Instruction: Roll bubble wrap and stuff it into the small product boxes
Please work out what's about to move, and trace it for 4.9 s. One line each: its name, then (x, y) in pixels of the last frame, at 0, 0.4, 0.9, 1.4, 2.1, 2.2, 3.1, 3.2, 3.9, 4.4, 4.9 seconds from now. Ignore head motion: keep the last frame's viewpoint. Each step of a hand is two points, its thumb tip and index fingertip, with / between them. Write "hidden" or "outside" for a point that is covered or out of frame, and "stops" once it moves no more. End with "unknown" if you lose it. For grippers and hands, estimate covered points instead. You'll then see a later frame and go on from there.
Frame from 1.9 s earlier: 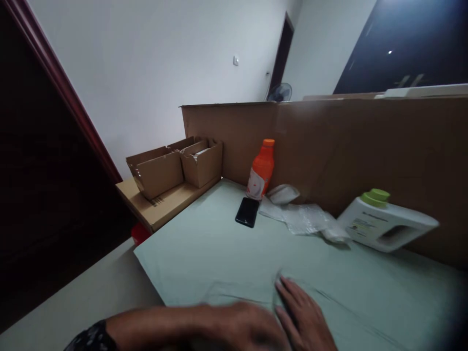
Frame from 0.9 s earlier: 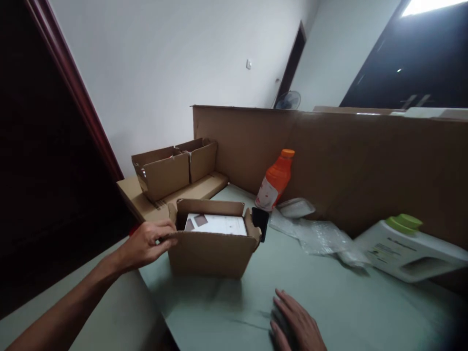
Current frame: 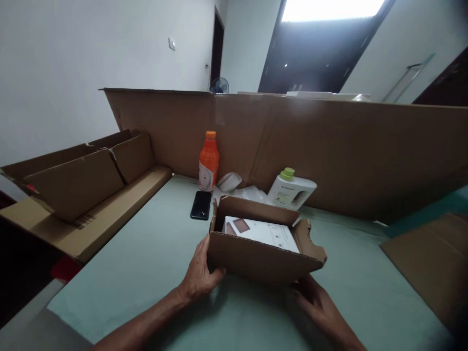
open cardboard box with white product: (260, 244) (258, 246) (258, 246) (258, 246) (253, 252) (257, 255) (262, 259) (262, 255) (272, 235) stops
long bubble wrap strip: (230, 181) (230, 181) (288, 176) outside (337, 326) (337, 326) (337, 326) (337, 326) (344, 334) (290, 322) (260, 310)
left hand: (222, 270)/(215, 237) (200, 252)/(194, 229) (196, 244)/(198, 234) (200, 252)/(203, 243) (205, 256)/(205, 252) (206, 257)/(206, 251) (209, 259)/(213, 254) (209, 259)/(211, 255) (226, 254)/(225, 246) (217, 282)/(213, 264) (199, 289)/(211, 265)
right hand: (291, 287)/(283, 271) (252, 194)/(249, 193) (293, 196)/(289, 191) outside (312, 287)/(302, 287) (326, 266)/(315, 261) (264, 249)/(248, 227) (304, 250)/(291, 235) (324, 286)/(317, 273) outside/(283, 316) (329, 323)/(325, 306)

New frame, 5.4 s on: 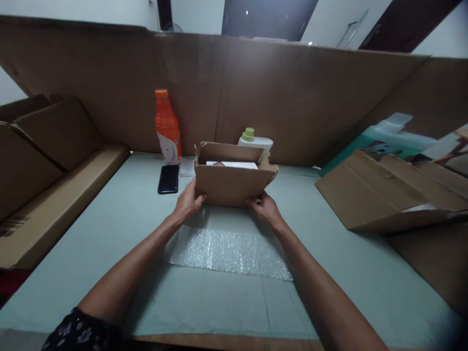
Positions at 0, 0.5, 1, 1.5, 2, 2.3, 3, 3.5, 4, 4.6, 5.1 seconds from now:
long bubble wrap strip: (228, 253) (230, 268) (220, 280) (222, 262) (220, 259) (218, 259) (214, 268) (213, 278) (213, 268) (233, 281) (249, 162)
left hand: (204, 196)/(203, 179) (179, 257)/(178, 258) outside/(206, 313) (198, 292)/(197, 287) (191, 285)/(188, 298) (199, 307)/(206, 291) (204, 304)/(213, 286) (201, 293)/(207, 272) (197, 276)/(184, 247) (207, 230)/(202, 201) (204, 182)/(208, 182)
right hand: (247, 199)/(249, 191) (281, 258)/(280, 256) (241, 231)/(231, 217) (233, 288)/(230, 270) (233, 323)/(230, 300) (234, 310)/(217, 302) (227, 302)/(219, 291) (225, 295)/(219, 282) (222, 281)/(216, 267) (239, 284)/(232, 275) (264, 170)/(255, 163)

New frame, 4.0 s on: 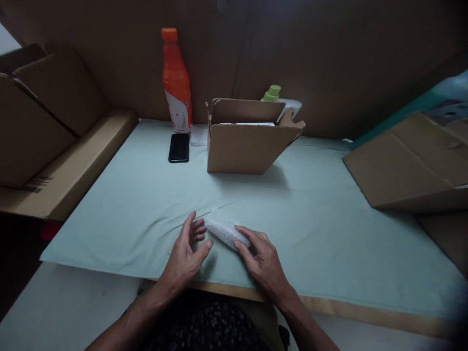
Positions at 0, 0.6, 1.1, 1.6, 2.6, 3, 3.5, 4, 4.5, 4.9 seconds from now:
open cardboard box with white product: (247, 137) (247, 137) (253, 139) (250, 139) (253, 138) (252, 136) (251, 142) (222, 148) (259, 208) outside
long bubble wrap strip: (227, 232) (246, 244) (283, 114) (223, 121) (219, 128) (217, 121) (220, 128) (178, 136) (231, 191) (445, 226)
left hand: (211, 236)/(198, 212) (224, 194)/(219, 163) (221, 145)/(226, 145) (219, 143)/(226, 140) (219, 143)/(227, 138) (217, 149)/(221, 131) (228, 159)/(215, 136) (195, 180)/(183, 160) (232, 226)/(228, 208) (385, 250)/(396, 226)
right hand: (235, 243)/(230, 230) (253, 246)/(246, 240) (301, 124)/(290, 115) (225, 122)/(231, 125) (227, 131)/(218, 132) (235, 119)/(223, 114) (270, 157)/(275, 146) (251, 188)/(254, 173) (304, 249)/(312, 229) outside

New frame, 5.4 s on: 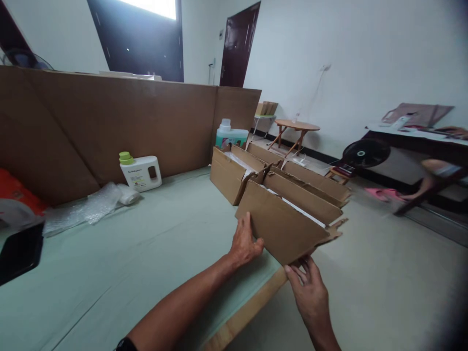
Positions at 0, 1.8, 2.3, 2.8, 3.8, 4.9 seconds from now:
open cardboard box with snack bag: hidden hidden hidden outside (67, 313) hidden
right hand: (288, 263)/(301, 249) (142, 257)/(143, 245) unknown

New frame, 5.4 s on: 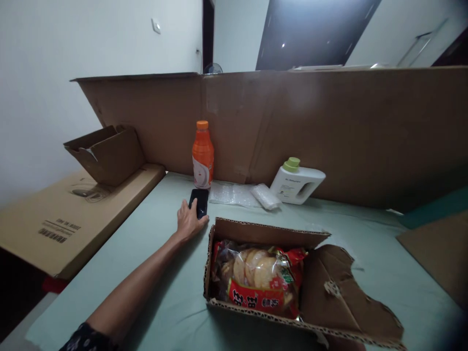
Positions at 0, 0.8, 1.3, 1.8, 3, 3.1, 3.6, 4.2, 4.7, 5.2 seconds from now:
open cardboard box with snack bag: hidden (256, 279) (253, 221) hidden (258, 219) stops
short bubble wrap strip: (247, 192) (247, 192) (247, 192) (325, 251) hidden outside outside outside (252, 345) (248, 347)
black smartphone: (198, 203) (188, 204) stops
left hand: (203, 216)/(196, 200) (203, 306)/(202, 273) (223, 242)/(218, 226) unknown

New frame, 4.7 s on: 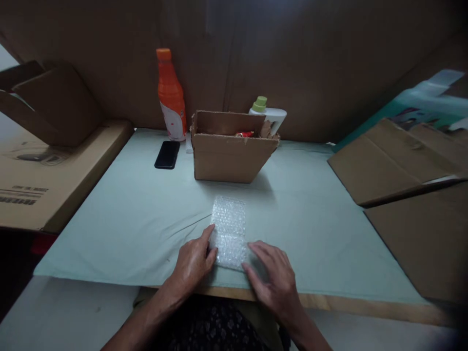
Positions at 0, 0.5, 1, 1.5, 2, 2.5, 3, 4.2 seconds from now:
open cardboard box with snack bag: (231, 148) (231, 148) (231, 148) (231, 148) (231, 148) (234, 144) (234, 144) (223, 176)
short bubble wrap strip: (230, 235) (228, 236) (224, 247) (215, 246) (244, 238) (291, 133) hidden (276, 176)
left hand: (213, 247)/(214, 225) (212, 250)/(220, 235) (213, 257)/(219, 236) (210, 248)/(198, 224) (213, 175)/(214, 145) (205, 165)/(213, 158) (206, 163)/(213, 156) (207, 196)/(195, 177)
right hand: (244, 260)/(241, 242) (241, 258)/(236, 246) (239, 265)/(234, 252) (231, 255)/(225, 248) (251, 246)/(244, 243) (310, 151)/(300, 143) (238, 146)/(244, 148) (258, 199)/(259, 188)

